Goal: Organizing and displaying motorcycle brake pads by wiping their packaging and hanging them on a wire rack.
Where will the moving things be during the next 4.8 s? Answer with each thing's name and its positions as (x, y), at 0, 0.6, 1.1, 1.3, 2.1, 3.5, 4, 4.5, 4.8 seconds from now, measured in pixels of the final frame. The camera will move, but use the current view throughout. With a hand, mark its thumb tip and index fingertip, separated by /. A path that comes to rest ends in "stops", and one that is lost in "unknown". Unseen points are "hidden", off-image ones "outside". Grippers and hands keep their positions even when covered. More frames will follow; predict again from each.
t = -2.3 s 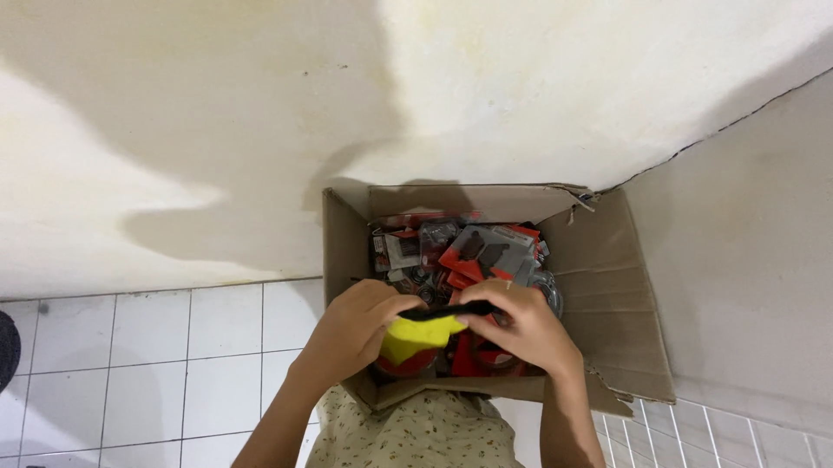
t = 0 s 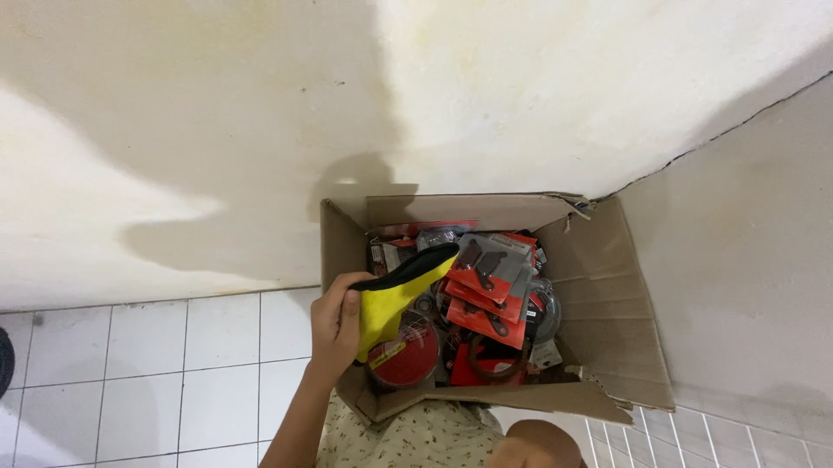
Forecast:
yellow cloth with black trim: (394, 296) (420, 299) (434, 286) (431, 291) (435, 296) (456, 301) (458, 293) (445, 303) (446, 320)
left hand: (355, 288)/(371, 280) (356, 288)/(362, 263) (411, 322)/(396, 276) (402, 312)/(395, 269) (400, 316)/(389, 263) (403, 302)/(395, 291) (393, 295)/(385, 293) (389, 289)/(393, 290) (415, 316)/(391, 270)
right hand: outside/(557, 440) (455, 312)/(456, 299) (457, 314)/(463, 285) (455, 318)/(462, 278) (481, 297)/(475, 274) (486, 294)/(477, 283) (495, 290)/(484, 277) (487, 291)/(467, 285) (486, 291)/(466, 290)

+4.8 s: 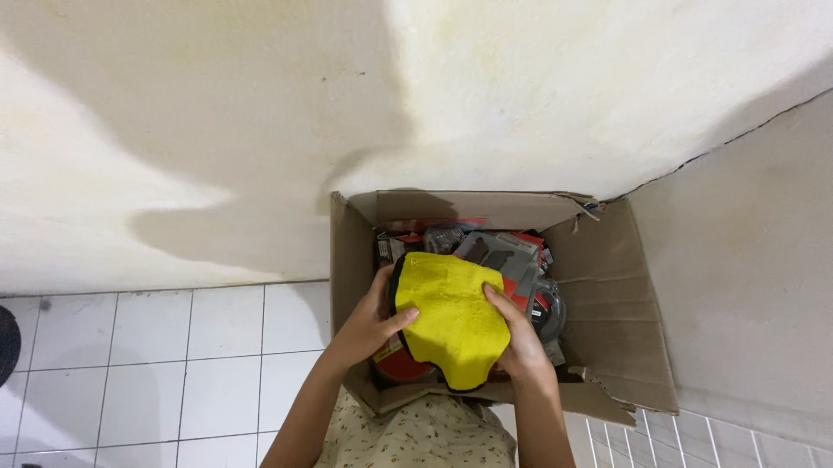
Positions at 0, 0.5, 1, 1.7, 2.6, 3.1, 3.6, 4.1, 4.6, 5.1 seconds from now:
yellow cloth with black trim: (450, 316) (439, 306) (439, 283) (440, 309) (511, 292) (420, 355) (418, 348) (513, 295) (390, 340) (392, 340)
red and grey brake pad package: (496, 261) (496, 261) (496, 261) (496, 261) (496, 261) (497, 263) (512, 268) (401, 238) (366, 253) (370, 255)
left hand: (419, 311)/(396, 265) (387, 282)/(377, 245) (412, 327)/(418, 263) (395, 305)/(399, 291) (407, 266)/(406, 246) (513, 277)/(501, 249) (493, 279)/(482, 245) (352, 254)/(389, 240) (325, 298)/(369, 267) (323, 295)/(372, 269)
right hand: (491, 288)/(471, 286) (478, 309)/(487, 271) (448, 334)/(458, 270) (482, 300)/(475, 287) (517, 300)/(522, 278) (438, 376)/(437, 348) (446, 364)/(437, 347) (514, 311)/(510, 307) (414, 352)/(408, 316) (410, 348)/(382, 332)

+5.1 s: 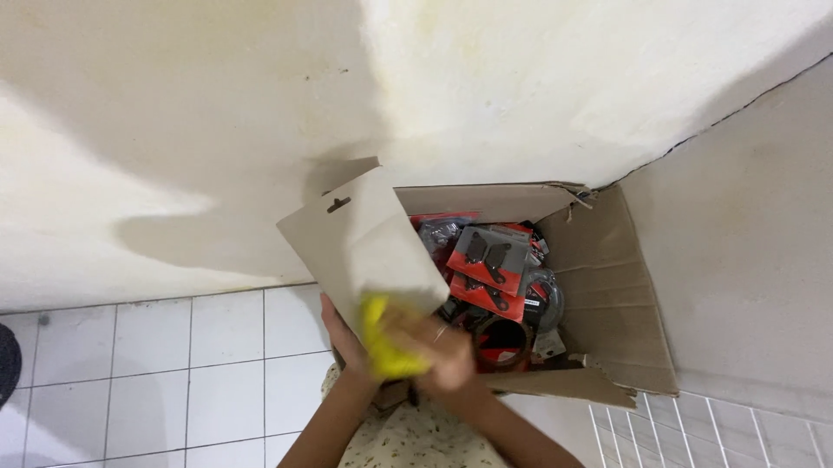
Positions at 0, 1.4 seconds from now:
yellow cloth with black trim: (391, 338) (425, 293)
red and grey brake pad package: (364, 255) (378, 296)
left hand: (321, 296)/(368, 268) (336, 323)/(378, 296)
right hand: (409, 345)/(381, 330) (407, 315)/(393, 280)

